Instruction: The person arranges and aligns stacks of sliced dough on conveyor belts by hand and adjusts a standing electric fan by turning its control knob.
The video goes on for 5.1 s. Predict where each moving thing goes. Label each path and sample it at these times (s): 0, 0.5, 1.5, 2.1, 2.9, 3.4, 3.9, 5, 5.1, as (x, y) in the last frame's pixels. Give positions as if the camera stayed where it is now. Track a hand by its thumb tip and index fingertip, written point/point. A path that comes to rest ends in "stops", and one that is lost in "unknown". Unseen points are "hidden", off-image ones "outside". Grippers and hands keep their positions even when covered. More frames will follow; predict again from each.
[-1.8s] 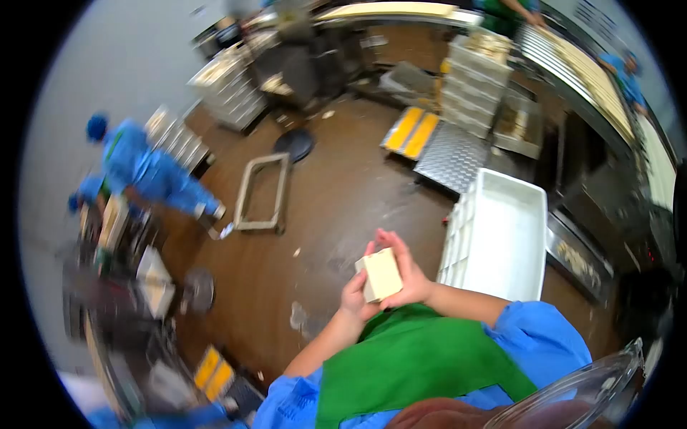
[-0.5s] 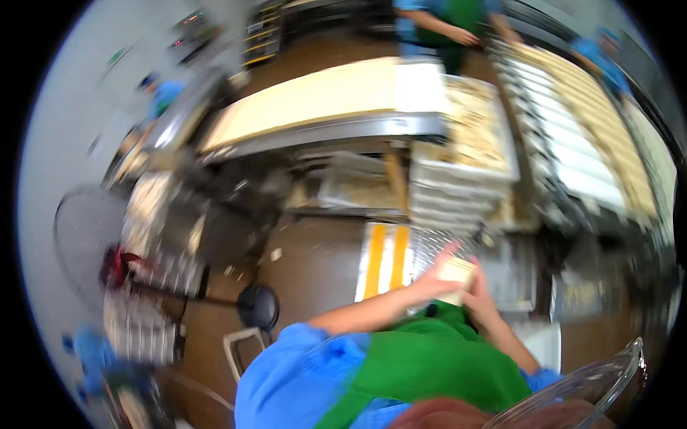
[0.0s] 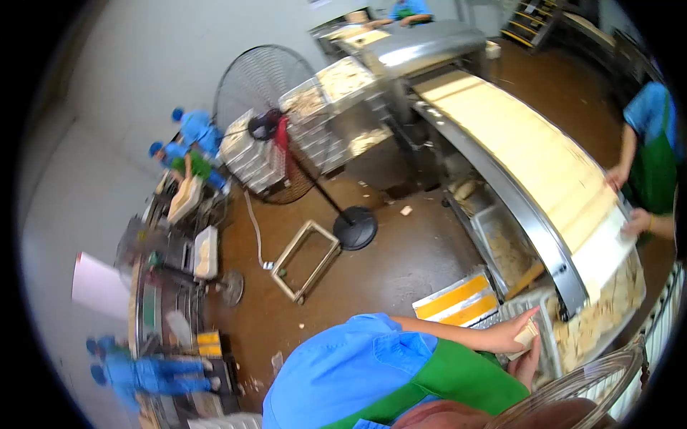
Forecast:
small stack of square dough slices: (526, 335) (544, 362) (579, 425) (609, 386) hidden hidden hidden hidden hidden
left hand: (521, 348)/(537, 305) (540, 273)/(571, 225) unknown
right hand: (537, 338)/(531, 323) (571, 226)/(534, 222) (603, 408)/(611, 380) (589, 384)/(608, 387) unknown

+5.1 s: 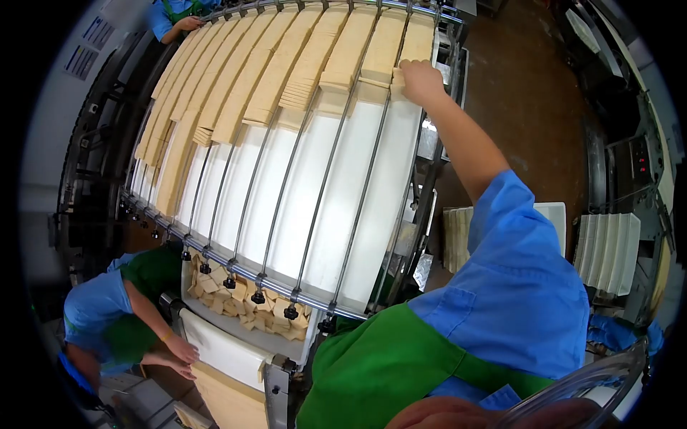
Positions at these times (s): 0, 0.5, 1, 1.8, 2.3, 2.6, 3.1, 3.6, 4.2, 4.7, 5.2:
small stack of square dough slices: (399, 78) (403, 76) (414, 74) stops
long stack of sliced dough: hidden hidden hidden (224, 401) (225, 393) (226, 391) (232, 390) (235, 368) (371, 267) (387, 188) (398, 172)
left hand: (322, 358)/(320, 355) (324, 356)/(322, 354) (328, 360)/(325, 356) (265, 406)/(254, 409) (259, 407)/(245, 403) (263, 409)/(247, 400) (262, 410)/(246, 402) (255, 391)/(233, 388) (356, 348)/(345, 326) (381, 275)/(383, 246) (385, 255)/(394, 226)
right hand: (407, 88)/(404, 71) (406, 96)/(410, 62) (378, 93)/(365, 79) (244, 392)/(227, 392) (200, 379)/(192, 373) (200, 378)/(194, 370) (199, 372)/(196, 365) (239, 360)/(214, 340) (382, 172)/(386, 152) (373, 124)/(393, 109) (379, 108)/(405, 80)

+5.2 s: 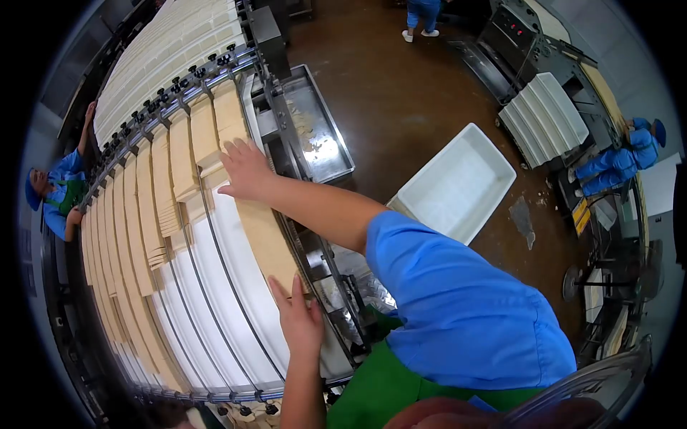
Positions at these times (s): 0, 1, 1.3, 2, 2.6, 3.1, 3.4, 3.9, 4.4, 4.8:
long stack of sliced dough: (265, 232) (252, 241) stops
long stack of sliced dough: hidden hidden hidden outside outside outside (265, 334) (240, 266) (236, 259) (229, 246)
left hand: (311, 302)/(295, 276) outside outside outside outside outside (313, 396)/(284, 389) (286, 331)/(271, 312) (281, 329)/(267, 311) (268, 317)/(256, 294)
right hand: (220, 191)/(222, 152) (278, 343)/(248, 321) outside outside outside outside (198, 257)/(214, 249) (191, 212)/(212, 197) (196, 218)/(217, 200) (191, 215)/(199, 189)

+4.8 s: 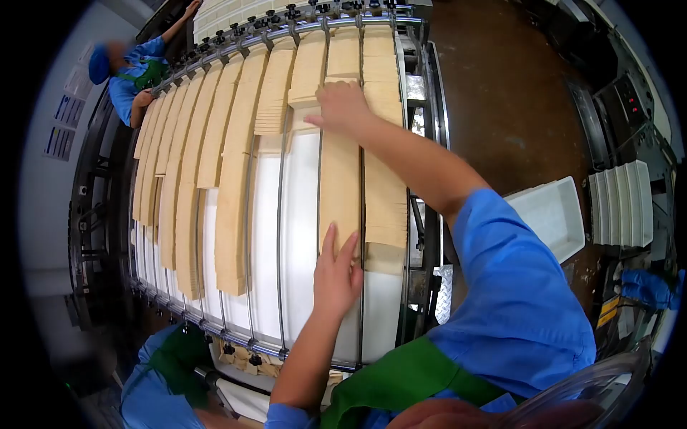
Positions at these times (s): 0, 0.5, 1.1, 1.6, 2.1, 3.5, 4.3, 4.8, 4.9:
long stack of sliced dough: (339, 174) (331, 145) stops
long stack of sliced dough: hidden hidden outside outside outside (264, 395) (293, 194) (283, 155) (285, 182)
square dough scrap: hidden hidden hidden hidden hidden hidden hidden (293, 245) (290, 268)
left hand: (350, 264)/(352, 235) (316, 342)/(299, 311) outside outside outside (283, 409)/(257, 411) (307, 283)/(300, 262) (294, 267)/(290, 234) (293, 290)/(279, 257)
right hand: (308, 124)/(326, 103) (348, 226)/(320, 183) outside outside outside/(227, 425) (277, 398)/(242, 372) (267, 136)/(283, 111) (252, 248)/(228, 219) (269, 305)/(235, 281)

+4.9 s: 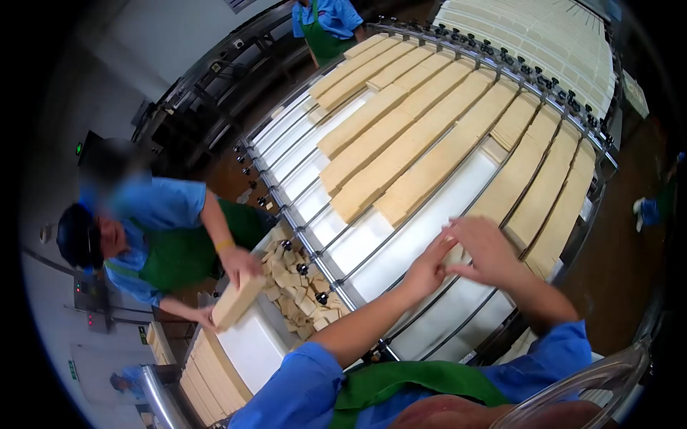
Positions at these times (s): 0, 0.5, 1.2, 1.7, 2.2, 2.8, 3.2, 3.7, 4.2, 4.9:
long stack of sliced dough: hidden (227, 365) (227, 365) (228, 365) (238, 355) (288, 328) (443, 211) (461, 192) (463, 187) (416, 173)
square dough scrap: (455, 255) (308, 341) hidden hidden hidden hidden hidden hidden hidden hidden
square dough scrap: hidden hidden hidden hidden hidden hidden hidden hidden (426, 236) (312, 308)
left hand: (440, 272)/(455, 241) (305, 352)/(300, 327) (257, 403)/(242, 394) (248, 401)/(234, 391) (253, 397)/(240, 383) (274, 355)/(254, 339) (406, 281)/(412, 257) (422, 255)/(434, 242) (407, 247)/(427, 228) (310, 319)/(310, 298)
right hand: (450, 268)/(449, 230) (380, 352)/(385, 334) (229, 357)/(214, 340) (202, 347)/(200, 332) (219, 328)/(221, 312) (301, 339)/(286, 314) (458, 145)/(472, 157) (469, 148)/(488, 141) (478, 136)/(503, 128) (427, 217)/(427, 172)

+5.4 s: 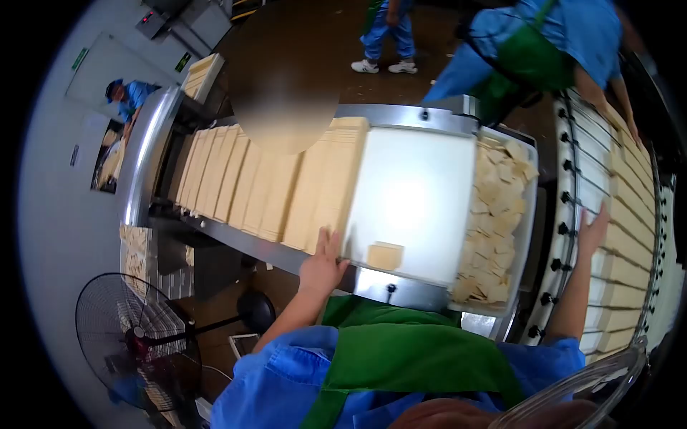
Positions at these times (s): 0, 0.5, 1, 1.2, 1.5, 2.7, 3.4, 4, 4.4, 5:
long stack of sliced dough: (339, 188) (333, 188) (350, 195) (385, 202) (411, 226) (579, 386) (592, 379) (573, 380) hidden hidden
long stack of sliced dough: hidden (329, 183) (329, 183) (329, 183) (329, 183) (329, 183) (329, 183) (329, 183) (355, 194) (394, 214)
left hand: (347, 264)/(333, 235) (326, 263)/(319, 229) (339, 263)/(341, 238) (353, 265)/(360, 234) (369, 242)/(360, 211) (530, 392)/(544, 391) (541, 376)/(552, 383) (435, 304)/(431, 262) (333, 268)/(324, 240) (345, 260)/(348, 225)
right hand: (585, 209)/(604, 201) (333, 140)/(342, 117) (363, 143)/(376, 125) (413, 152)/(433, 139) (446, 237)/(470, 193) (587, 357)/(587, 357) (590, 395)/(598, 392) (505, 293)/(523, 272) (350, 149)/(351, 129) (415, 163)/(437, 145)

